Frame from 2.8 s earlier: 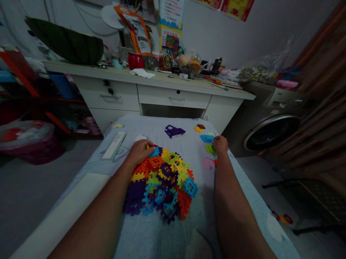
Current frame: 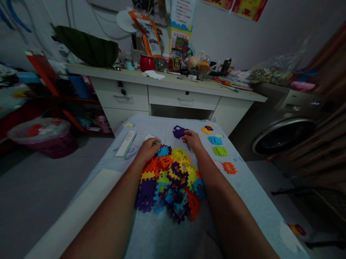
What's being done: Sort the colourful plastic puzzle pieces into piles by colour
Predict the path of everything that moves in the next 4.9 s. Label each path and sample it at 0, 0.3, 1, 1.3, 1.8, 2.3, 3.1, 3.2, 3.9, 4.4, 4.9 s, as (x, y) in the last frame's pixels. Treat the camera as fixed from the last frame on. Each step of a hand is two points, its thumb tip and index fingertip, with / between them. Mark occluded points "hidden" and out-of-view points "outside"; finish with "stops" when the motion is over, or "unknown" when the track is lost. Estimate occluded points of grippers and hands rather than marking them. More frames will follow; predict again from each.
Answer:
light blue puzzle piece: (164, 151) (164, 151) (167, 147) (188, 134) (213, 139) (215, 141) stops
lime green puzzle frame: hidden hidden hidden (180, 154) (180, 154) (180, 154) (183, 149) (192, 144) (224, 151) (219, 150) (221, 150)
right hand: (184, 137)/(184, 133) (176, 144)/(172, 140) (173, 144)/(170, 146) (195, 132)/(192, 134) (220, 138)/(217, 138) (205, 133)/(204, 133) (185, 145)/(183, 144) (194, 140)/(192, 140) (236, 155)/(232, 152) (215, 150)/(219, 145) (220, 153)/(222, 145)

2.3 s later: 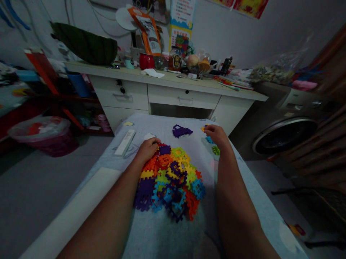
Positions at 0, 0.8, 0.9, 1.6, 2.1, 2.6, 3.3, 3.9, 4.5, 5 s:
lime green puzzle frame: (179, 153) (182, 148) (191, 143) (223, 150) (218, 149) (221, 150) (223, 152) (218, 151) (221, 154) (221, 154)
orange puzzle piece: (230, 168) (230, 168) (230, 168) (230, 168) (230, 168) (230, 168) (234, 175) stops
left hand: (157, 146)/(161, 143) (157, 146)/(161, 143) (157, 146)/(161, 143) (157, 146)/(161, 143) (157, 146)/(161, 144) (157, 146)/(161, 143) (157, 148)/(159, 145) (157, 146)/(158, 145) (159, 149)/(159, 146) (158, 166)/(153, 157)
right hand: (204, 132)/(203, 132) (184, 144)/(182, 144) (193, 139)/(192, 139) (235, 154)/(232, 151) (214, 150)/(219, 145) (219, 152)/(222, 144) (227, 171)/(229, 163) (214, 153)/(219, 147) (197, 161)/(197, 154) (191, 169)/(189, 166)

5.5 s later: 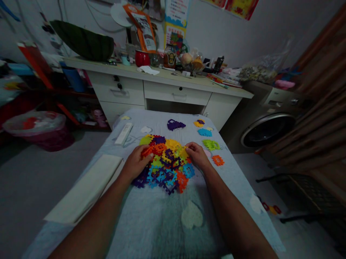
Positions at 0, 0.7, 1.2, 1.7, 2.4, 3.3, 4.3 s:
yellow puzzle piece: (183, 151) (196, 128) hidden hidden hidden hidden hidden
small purple puzzle piece: (201, 122) (201, 122) (201, 122) (200, 121) (188, 118) hidden hidden
purple puzzle piece: (159, 140) (159, 140) (159, 140) (159, 140) (159, 140) (159, 140) (181, 124)
left hand: (152, 154)/(150, 148) (150, 148)/(151, 148) (150, 149)/(151, 149) (150, 149)/(151, 149) (150, 149)/(151, 149) (145, 147)/(150, 149) (144, 151)/(150, 148)
right hand: (185, 149)/(185, 149) (198, 127)/(199, 125) unknown

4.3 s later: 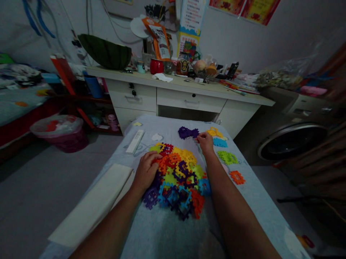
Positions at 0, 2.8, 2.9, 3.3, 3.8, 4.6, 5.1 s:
yellow puzzle piece: (187, 155) (212, 131) (212, 132) (214, 132) (214, 132) (214, 132) hidden
yellow puzzle piece: hidden (191, 159) (191, 159) (191, 159) (193, 152) (196, 149) (212, 131)
right hand: (197, 137)/(199, 136) (211, 128)/(213, 125) unknown

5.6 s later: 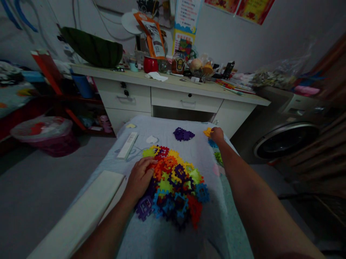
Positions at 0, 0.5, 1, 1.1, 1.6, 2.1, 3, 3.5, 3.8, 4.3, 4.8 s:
yellow puzzle frame: hidden (187, 163) (187, 161) (188, 159) (190, 153) (200, 139) (208, 132) stops
yellow puzzle piece: hidden (173, 154) (173, 154) (173, 154) (173, 154) (173, 154) (173, 154) (173, 154) (176, 152) (187, 151) (194, 142)
right hand: (213, 133)/(211, 131) (190, 162)/(188, 161) (190, 160)/(189, 158) (190, 156)/(190, 154) (194, 160)/(190, 150) (200, 144)/(202, 137) (212, 132)/(210, 130) (178, 153)/(175, 152) (180, 152)/(180, 151) (193, 153)/(190, 149) (194, 147)/(196, 141)

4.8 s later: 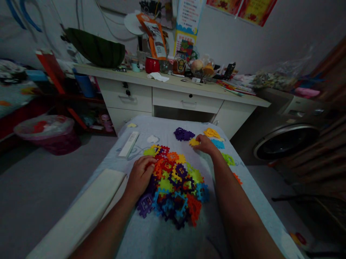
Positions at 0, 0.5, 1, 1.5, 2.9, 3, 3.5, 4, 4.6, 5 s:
yellow puzzle piece: (194, 142) (208, 132) (206, 132) (210, 133) stops
orange puzzle piece: (172, 157) (172, 157) (172, 157) (173, 159) (231, 178) (231, 177) (234, 180) stops
lime green puzzle piece: (196, 176) (196, 176) (196, 176) (196, 176) (196, 176) (196, 176) (196, 176) (196, 172) (201, 166) (202, 163)
right hand: (194, 147)/(196, 141) (211, 132)/(212, 130) (208, 134)/(206, 130) (176, 161)/(173, 153) (232, 175)/(231, 171) (229, 175)/(229, 171) (204, 174)/(201, 169) (203, 169)/(201, 167) (205, 173)/(201, 161) (206, 168)/(204, 157)

